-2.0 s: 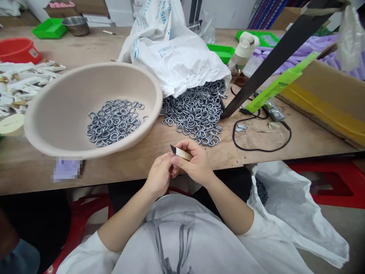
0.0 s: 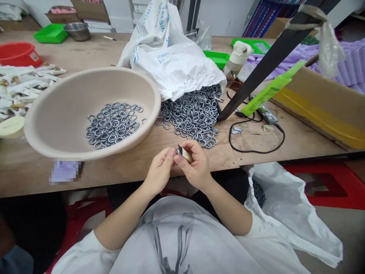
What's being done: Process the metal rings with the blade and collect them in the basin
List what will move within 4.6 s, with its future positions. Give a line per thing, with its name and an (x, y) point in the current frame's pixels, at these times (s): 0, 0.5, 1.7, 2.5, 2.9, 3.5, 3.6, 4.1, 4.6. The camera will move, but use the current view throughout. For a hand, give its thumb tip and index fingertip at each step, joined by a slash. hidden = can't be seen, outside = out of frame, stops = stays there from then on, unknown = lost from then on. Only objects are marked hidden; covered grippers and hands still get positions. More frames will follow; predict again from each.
small blade with white handle: (184, 153) (182, 149) (170, 137) (179, 148) (172, 161) (165, 130) (159, 127) (179, 156) (172, 164)
handful of metal rings: hidden (171, 154) (153, 157) (168, 156) (166, 154) (164, 165) (161, 167) (167, 158) (167, 160)
left hand: (175, 147)/(175, 161) (173, 148)/(170, 163) (154, 150)/(159, 149) (171, 150)/(165, 168) (167, 148)/(161, 168) (168, 160)/(173, 166) (165, 161)/(170, 156) (167, 150)/(168, 161) (170, 151)/(166, 165)
right hand: (174, 153)/(177, 148) (174, 152)/(176, 154) (164, 140)/(167, 145) (170, 152)/(170, 153) (166, 163)/(177, 167) (161, 133)/(164, 128) (159, 129)/(159, 124) (169, 153)/(172, 156) (170, 163)/(174, 172)

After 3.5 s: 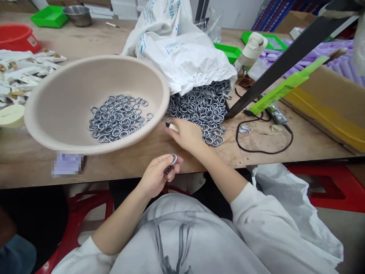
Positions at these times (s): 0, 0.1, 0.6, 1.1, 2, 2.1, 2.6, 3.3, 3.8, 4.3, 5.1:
small blade with white handle: (172, 126) (165, 122) (188, 153) (180, 162) (186, 142) (183, 147) (186, 147) (187, 127) (188, 139) (192, 148) (185, 156)
handful of metal rings: (171, 163) (168, 164) (175, 156) (175, 158) (165, 156) (174, 157) (175, 161) (171, 163) (166, 155) (182, 151) (175, 152)
left hand: (176, 157)/(180, 164) (173, 159)/(177, 154) (176, 147)/(175, 159) (180, 149)/(174, 163) (166, 144)/(170, 149) (172, 148)/(174, 153) (179, 146)/(175, 160) (177, 151)/(172, 162) (169, 142)/(172, 147) (186, 147)/(181, 154) (184, 149)/(176, 157)
right hand: (167, 129)/(170, 124) (165, 124)/(165, 120) (178, 150)/(180, 153) (179, 161)/(182, 170) (178, 143)/(180, 152) (179, 148)/(182, 160) (181, 150)/(182, 159) (184, 132)/(188, 127) (181, 141)/(180, 147) (183, 146)/(180, 147) (182, 157)/(184, 162)

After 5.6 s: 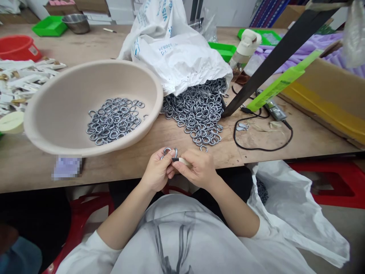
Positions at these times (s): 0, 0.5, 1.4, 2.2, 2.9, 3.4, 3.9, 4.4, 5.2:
small blade with white handle: (180, 161) (181, 126) hidden (207, 147) (191, 151) (180, 162) (198, 141) (190, 150) (184, 147)
handful of metal rings: (170, 153) (125, 119) hidden hidden hidden hidden hidden hidden hidden
handful of metal rings: hidden hidden hidden (172, 155) (179, 156) (176, 156) (175, 158) (176, 160) (176, 171)
left hand: (179, 149)/(172, 157) (130, 119)/(130, 110) (179, 149)/(176, 163) (176, 150)/(177, 153) (183, 151)/(181, 161) (180, 149)/(174, 165) (177, 150)/(179, 152) (180, 149)/(179, 161) (177, 159)/(172, 176)
right hand: (174, 163)/(183, 168) (178, 131)/(182, 126) unknown

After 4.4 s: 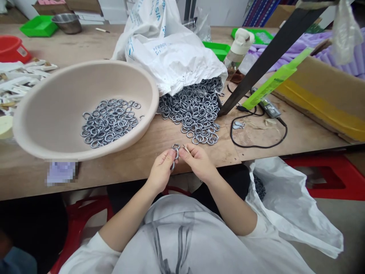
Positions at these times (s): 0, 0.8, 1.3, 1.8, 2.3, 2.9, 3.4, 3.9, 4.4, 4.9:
small blade with white handle: (187, 150) (182, 147) (179, 148) (167, 155) (183, 149) (199, 138) (192, 137) (188, 147) (183, 154) (182, 152)
handful of metal rings: (173, 161) (174, 171) (159, 160) (145, 163) (170, 164) (163, 162) (161, 162) (168, 158) (175, 154) (172, 153)
left hand: (177, 149)/(176, 161) (175, 160)/(170, 176) (161, 150)/(165, 152) (147, 141)/(143, 155) (171, 149)/(171, 161) (167, 141)/(168, 151) (169, 145)/(168, 151) unknown
right hand: (179, 150)/(179, 157) (178, 149)/(184, 157) (175, 149)/(174, 149) (164, 158)/(165, 153) (172, 150)/(172, 145) (188, 137)/(187, 137) (191, 138)/(192, 136) (179, 147)/(179, 153) (175, 153)/(170, 153) (177, 152)/(177, 154)

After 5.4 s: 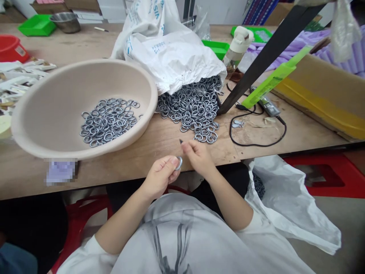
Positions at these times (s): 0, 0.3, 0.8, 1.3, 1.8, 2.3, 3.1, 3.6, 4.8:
small blade with white handle: (183, 143) (188, 149) (201, 136) (188, 147) (184, 151) (182, 152) (203, 141) (192, 159) (182, 159)
handful of metal rings: (179, 163) (177, 161) (166, 164) (177, 153) (175, 156) (180, 166) hidden hidden hidden
metal ring: hidden hidden hidden hidden hidden hidden (193, 142) (176, 154) (176, 156)
left hand: (179, 155)/(172, 171) (180, 157)/(174, 170) (175, 150)/(172, 154) (179, 150)/(177, 158) (179, 151)/(175, 163) (181, 160)/(175, 174) (111, 125)/(119, 127) (176, 153)/(179, 160) (177, 150)/(174, 165)
right hand: (180, 148)/(184, 158) (179, 149)/(180, 153) (193, 136)/(192, 140) (179, 149)/(175, 148) (181, 154)/(178, 155) (184, 151)/(187, 161) (195, 138)/(198, 146) (182, 156)/(181, 159) (180, 161)/(183, 169)

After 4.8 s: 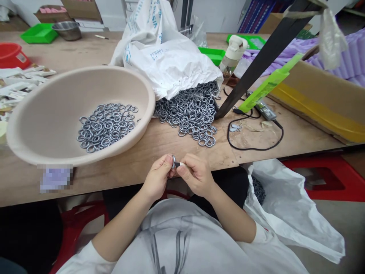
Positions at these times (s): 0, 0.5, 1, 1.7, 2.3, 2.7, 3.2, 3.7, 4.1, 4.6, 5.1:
small blade with white handle: (180, 164) (176, 164) (193, 111) (195, 108) (196, 106) (189, 116) (189, 135) (180, 159) (186, 158) (175, 158) (183, 144)
metal ring: (173, 161) (173, 160) (167, 159) (165, 158) (164, 158) (164, 160) (161, 158) (171, 162) (168, 166) (169, 167) (152, 166)
left hand: (174, 155)/(172, 170) (176, 157)/(171, 171) (168, 154)/(171, 156) (167, 153)/(170, 155) (166, 154)/(169, 156) (167, 154)/(168, 158) (163, 151)/(166, 150) (172, 154)/(174, 167) (169, 156)/(168, 169) (172, 160)/(168, 175) (153, 151)/(161, 157)
right hand: (178, 166)/(181, 174) (173, 165)/(181, 174) (184, 113)/(191, 109) (198, 92)/(199, 88) (195, 108)/(197, 107) (183, 120)/(187, 119) (175, 134)/(175, 141) (171, 156)/(164, 153) (172, 160)/(171, 161) (175, 157)/(184, 167) (174, 145)/(175, 150)

